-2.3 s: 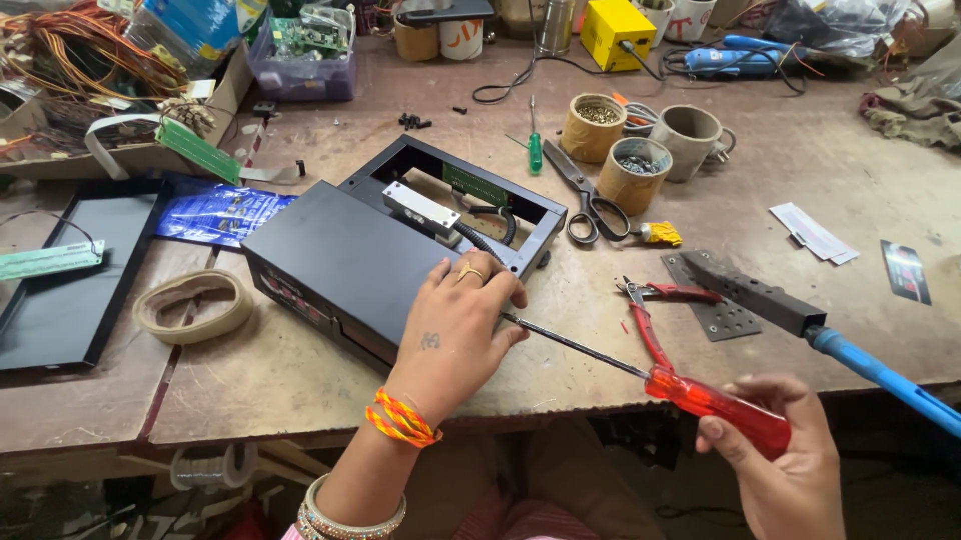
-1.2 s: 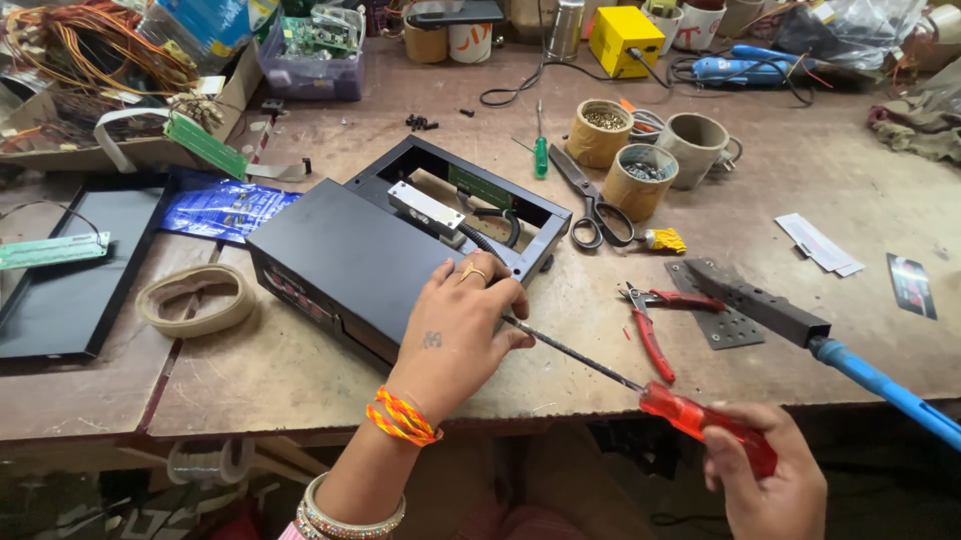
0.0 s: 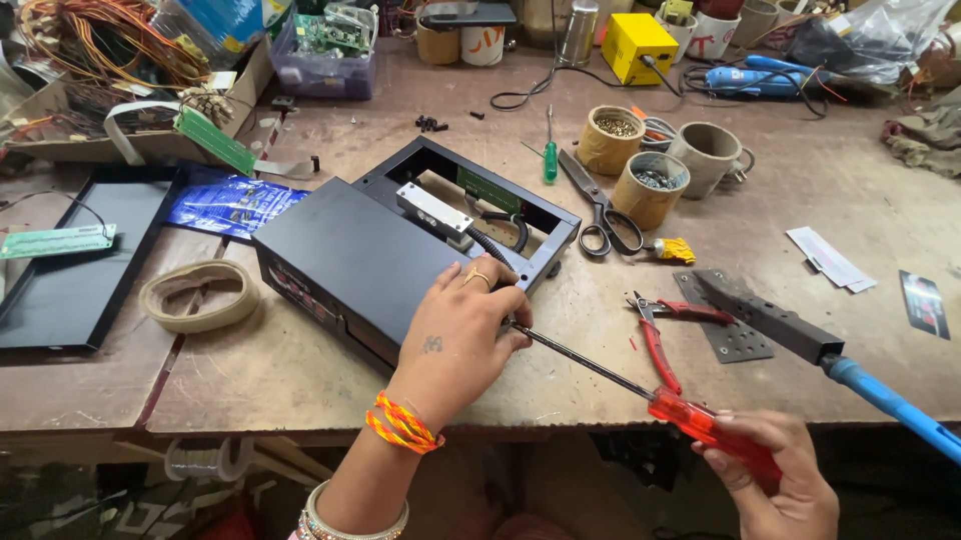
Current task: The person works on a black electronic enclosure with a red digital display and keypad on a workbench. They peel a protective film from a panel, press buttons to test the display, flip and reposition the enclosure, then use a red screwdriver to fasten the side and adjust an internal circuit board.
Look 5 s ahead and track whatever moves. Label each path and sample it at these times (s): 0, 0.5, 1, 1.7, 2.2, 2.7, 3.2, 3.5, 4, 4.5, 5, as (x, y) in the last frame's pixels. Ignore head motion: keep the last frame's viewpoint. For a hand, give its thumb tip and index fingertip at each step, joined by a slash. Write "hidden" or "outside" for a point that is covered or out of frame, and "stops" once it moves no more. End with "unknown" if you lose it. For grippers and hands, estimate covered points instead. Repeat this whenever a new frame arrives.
long red-handled screwdriver: (662, 403) (662, 403) (660, 407) (648, 413) (643, 416) (658, 409) (645, 421) (646, 415) (646, 415) (655, 374) (557, 237)
left hand: (526, 343)/(518, 325) (527, 340)/(518, 324) (529, 343)/(517, 324) (527, 345)/(524, 298) (515, 335)/(525, 295) (523, 331)/(518, 290) (497, 323)/(524, 284) (499, 323)/(525, 284) (496, 328)/(528, 285) (436, 293)/(430, 260) (381, 307)/(287, 278)
right hand: (709, 451)/(723, 424) (706, 450)/(725, 423) (716, 447)/(710, 413) (680, 464)/(688, 408) (675, 457)/(671, 416) (676, 462)/(684, 402) (672, 472)/(675, 409) (676, 465)/(678, 406) (682, 444)/(663, 421) (680, 420)/(675, 389) (584, 279)/(593, 241)

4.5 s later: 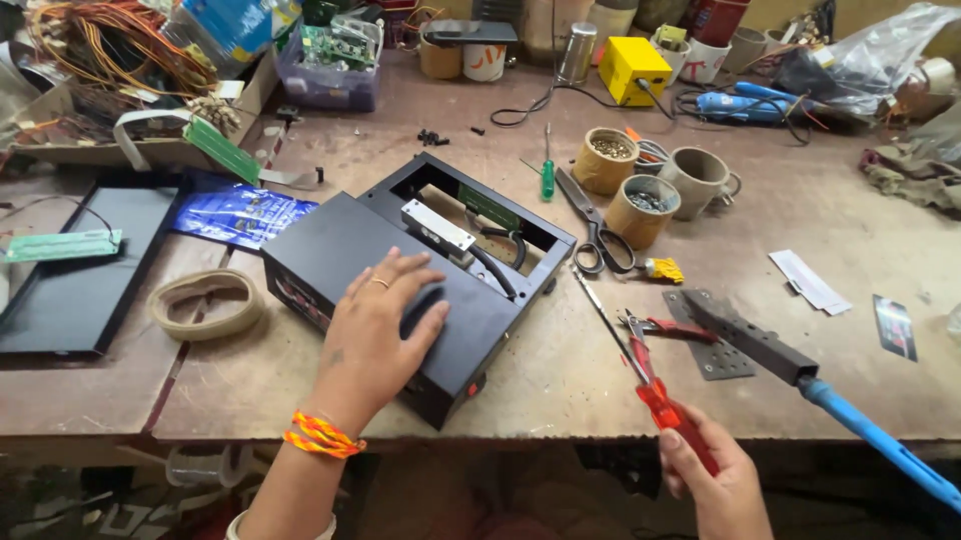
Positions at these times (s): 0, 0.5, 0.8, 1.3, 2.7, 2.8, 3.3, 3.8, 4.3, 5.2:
black metal electronic enclosure: (417, 274) (414, 271) (417, 277) (429, 267) (423, 272) (423, 269) (428, 270) (436, 268) (437, 259) (437, 255)
long red-handled screwdriver: (650, 391) (568, 271) (593, 287) stops
left hand: (443, 308)/(438, 276) (388, 320)/(298, 290) (403, 334)/(327, 319) (427, 268)/(430, 231) (531, 291)/(524, 292) (539, 291)/(524, 289) (535, 301)/(527, 296) (540, 350)/(552, 291) (528, 360)/(538, 319) (510, 367)/(525, 323)
right hand: (673, 435)/(668, 404) (583, 296)/(593, 260) (547, 208)/(543, 217) (553, 276)/(554, 256) (551, 240)/(536, 237) (543, 245)/(533, 236) (541, 246)/(537, 233) (542, 249)/(534, 239) (576, 280)/(555, 271) (569, 279)/(556, 274)

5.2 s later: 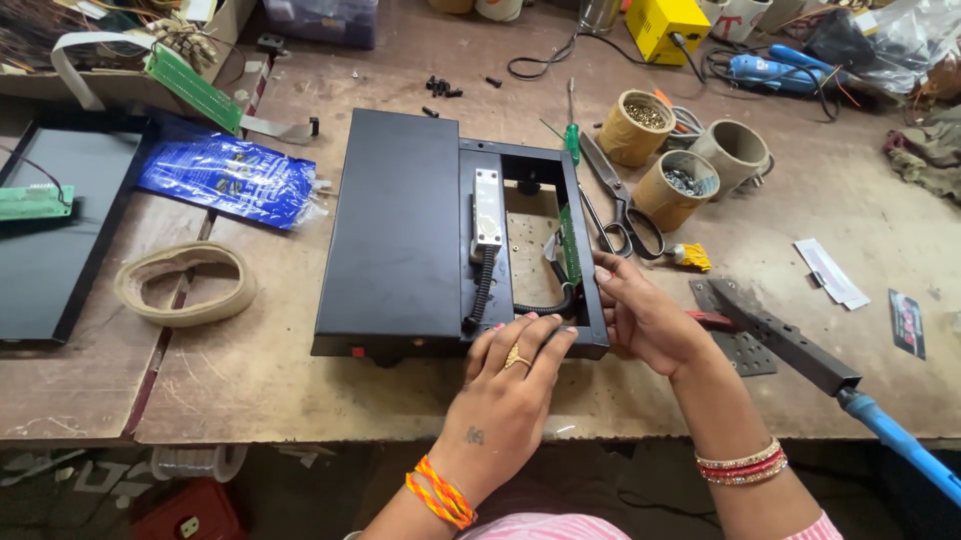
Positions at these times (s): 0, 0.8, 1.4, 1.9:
black metal electronic enclosure: (456, 237) (460, 239) (458, 248) (473, 252)
left hand: (545, 379)/(566, 331) (563, 311)/(564, 307) (581, 350)/(551, 369) (547, 322)/(526, 312)
right hand: (603, 272)/(583, 260) (616, 282)/(591, 261) (592, 347)/(598, 301) (595, 344)/(584, 301)

